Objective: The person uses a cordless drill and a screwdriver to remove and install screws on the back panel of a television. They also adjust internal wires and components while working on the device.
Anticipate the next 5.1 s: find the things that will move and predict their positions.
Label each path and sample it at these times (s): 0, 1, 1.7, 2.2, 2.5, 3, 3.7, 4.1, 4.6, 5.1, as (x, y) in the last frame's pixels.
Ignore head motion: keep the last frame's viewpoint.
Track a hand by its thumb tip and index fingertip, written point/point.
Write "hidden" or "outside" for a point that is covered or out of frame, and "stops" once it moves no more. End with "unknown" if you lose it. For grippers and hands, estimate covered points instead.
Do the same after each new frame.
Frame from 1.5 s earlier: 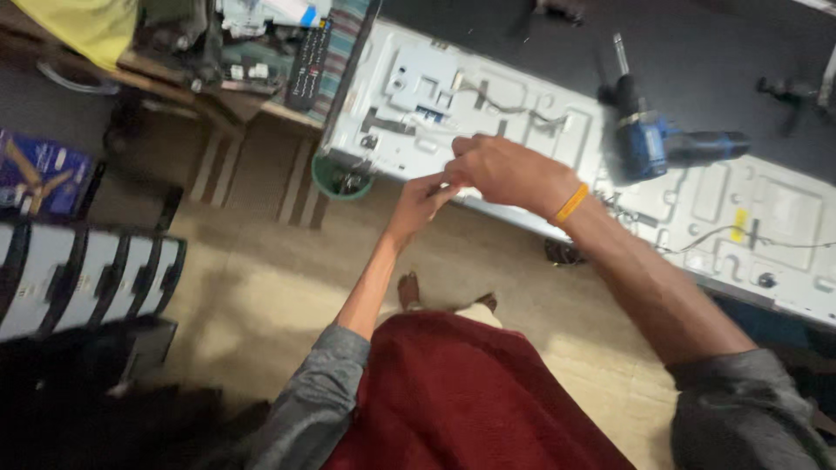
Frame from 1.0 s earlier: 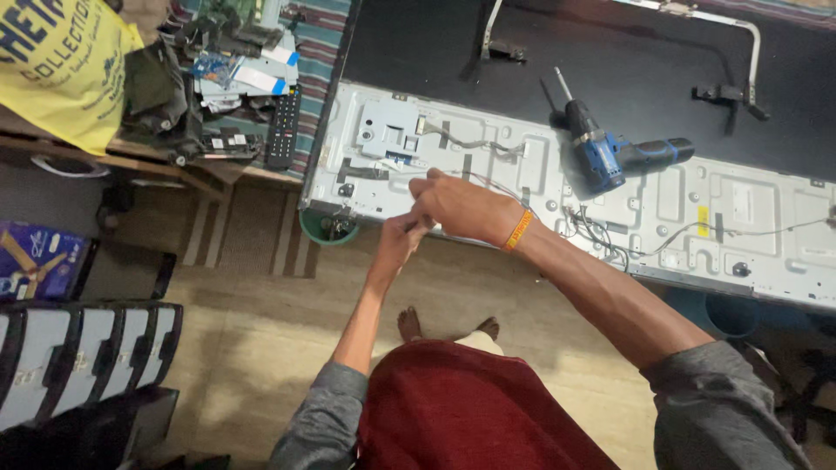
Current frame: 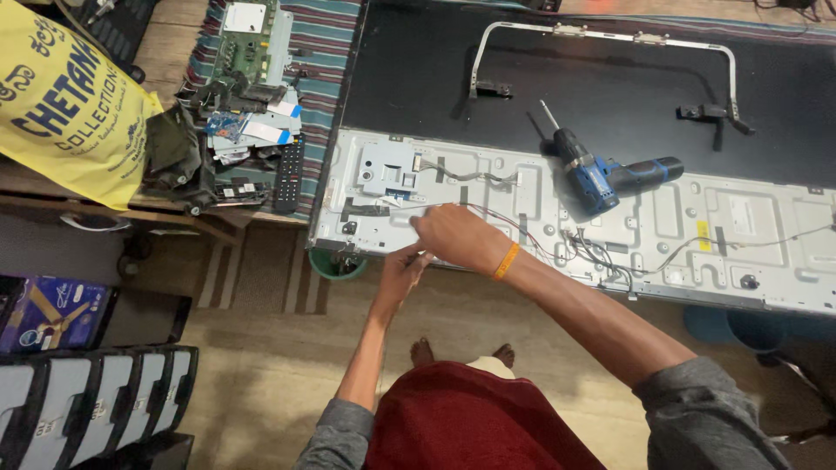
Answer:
red-handled screwdriver: hidden (435, 239) (328, 221) (276, 234) (271, 229) (235, 242) (262, 231) (251, 220) (254, 218) (274, 225)
left hand: (429, 258)/(434, 247) (386, 267)/(402, 277) (294, 281)/(306, 307) (262, 275)/(279, 298) (266, 272)/(280, 290) (284, 243)/(293, 241) (285, 247)/(294, 236) (292, 248)/(300, 240) (290, 244)/(292, 244) (296, 244)/(294, 231)
right hand: (422, 240)/(416, 226) (439, 234)/(440, 204) (336, 218)/(343, 188) (280, 233)/(275, 208) (276, 228)/(272, 203) (241, 246)/(225, 236) (253, 222)/(278, 220) (261, 241)/(254, 234) (238, 235)/(241, 204) (248, 241)/(253, 218)

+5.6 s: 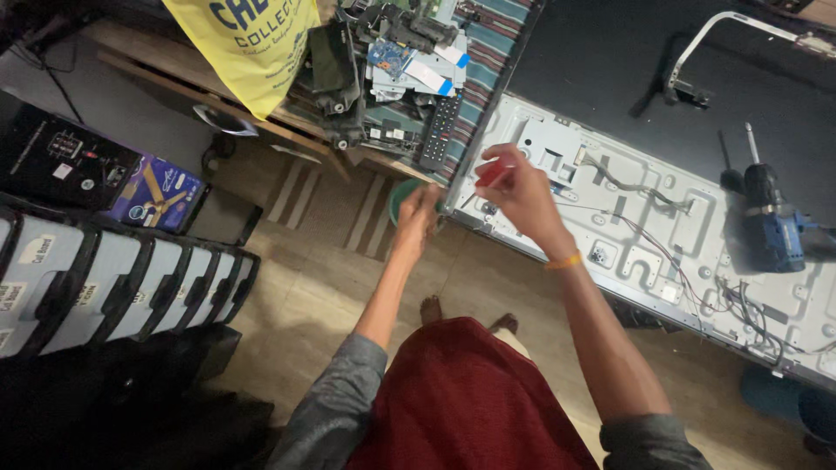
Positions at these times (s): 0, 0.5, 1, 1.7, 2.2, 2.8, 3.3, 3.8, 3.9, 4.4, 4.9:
red-handled screwdriver: (486, 179) (563, 176) (618, 172) (626, 148) (577, 113) (526, 101) stops
left hand: (436, 189)/(441, 197) (470, 190)/(468, 217) (485, 3)/(474, 35) outside (519, 51)/(516, 51) (504, 281)/(492, 302) (492, 285)/(471, 275) (494, 285)/(482, 270) (493, 286)/(481, 270) (452, 269)/(445, 257) (446, 273)/(455, 255)
right hand: (478, 190)/(487, 159) (557, 178)/(584, 153) (615, 170)/(635, 156) (624, 134)/(665, 127) (588, 87)/(621, 83) (686, 357)/(674, 359) (717, 391)/(705, 385) (696, 383)/(692, 379) (696, 385)/(691, 382) outside/(805, 448) outside/(793, 444)

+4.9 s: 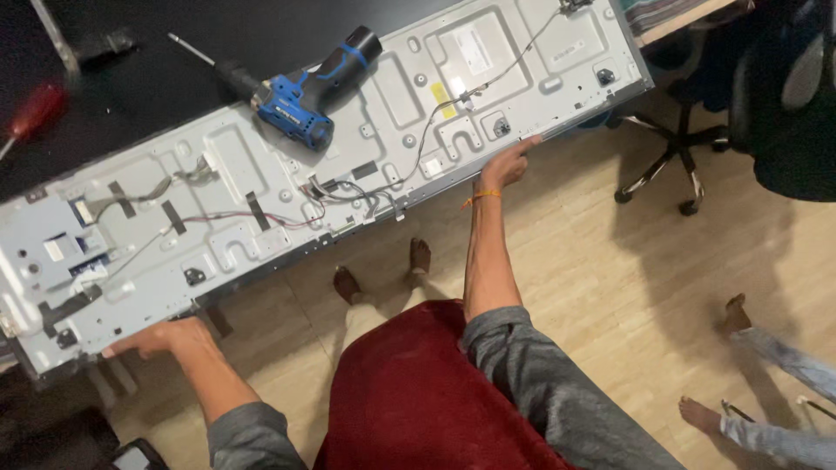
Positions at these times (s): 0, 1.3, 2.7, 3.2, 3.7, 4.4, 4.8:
left hand: (95, 351)/(134, 309) (89, 346)/(108, 299) (111, 324)/(142, 303) (94, 330)/(137, 299) (88, 343)/(116, 314) (101, 324)/(112, 313) (101, 329)/(112, 321)
right hand: (539, 134)/(509, 150) (661, 79)/(622, 83) (336, 239)/(335, 244) (235, 253)/(239, 261) (227, 266)/(228, 267) (48, 343)/(37, 326) (68, 324)/(55, 318)

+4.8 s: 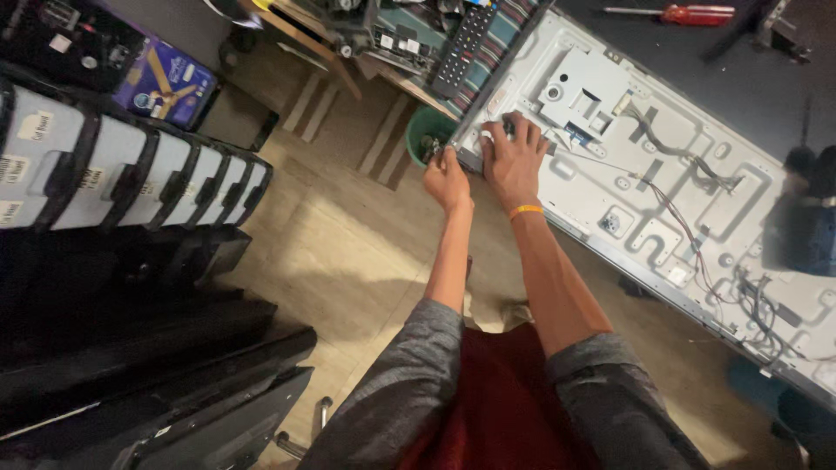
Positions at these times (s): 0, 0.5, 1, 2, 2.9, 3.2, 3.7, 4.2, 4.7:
left hand: (447, 150)/(449, 149) (486, 165)/(492, 173) (673, 286)/(658, 283) (657, 292)/(639, 274) outside outside outside outside outside
right hand: (483, 142)/(485, 129) (509, 216)/(512, 205) (820, 388)/(780, 354) outside outside outside outside outside outside

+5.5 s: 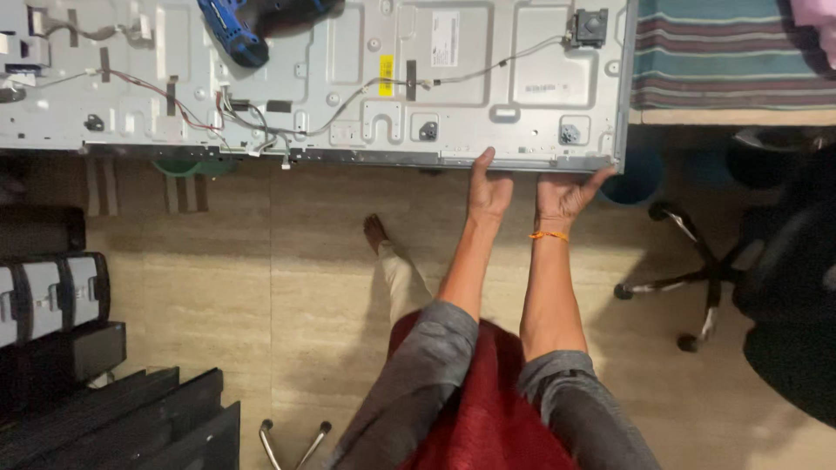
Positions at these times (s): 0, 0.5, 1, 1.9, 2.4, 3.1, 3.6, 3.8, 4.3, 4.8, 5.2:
left hand: (492, 156)/(491, 142) (491, 144)/(482, 136) (496, 161)/(489, 150) (340, 141)/(343, 136) (341, 137)/(342, 133) (340, 125)/(338, 122) (340, 160)/(344, 153) (218, 183)/(243, 176) (14, 176)/(39, 173) (32, 160)/(50, 156) (18, 163)/(34, 159)
right hand: (613, 171)/(598, 136) (599, 159)/(589, 146) (594, 168)/(586, 159) (393, 141)/(393, 147) (384, 139)/(384, 138) (424, 150)/(416, 113) (411, 174)/(399, 130) (388, 179)/(379, 186) (31, 157)/(40, 148) (15, 142)/(8, 114) (7, 139)/(0, 111)

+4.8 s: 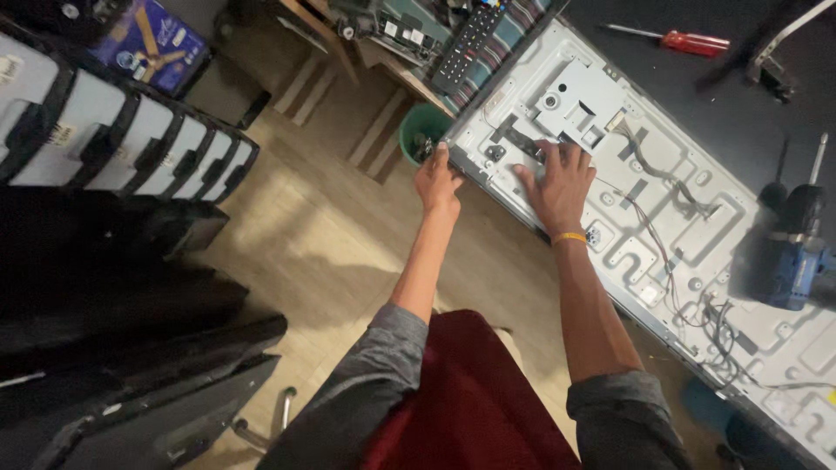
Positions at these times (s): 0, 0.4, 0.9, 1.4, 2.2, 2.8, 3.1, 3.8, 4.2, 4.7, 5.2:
left hand: (443, 140)/(448, 142) (443, 142)/(449, 144) (444, 148)/(452, 149) (546, 220)/(539, 217) (607, 270)/(600, 259) (728, 376)/(722, 371) (733, 383)/(716, 380) outside outside outside/(834, 469) (815, 457)/(782, 434)
right hand: (515, 163)/(540, 139) (514, 156)/(539, 133) (518, 161)/(543, 140) (684, 344)/(665, 335) (816, 457)/(795, 432) outside outside/(830, 463) outside outside outside outside

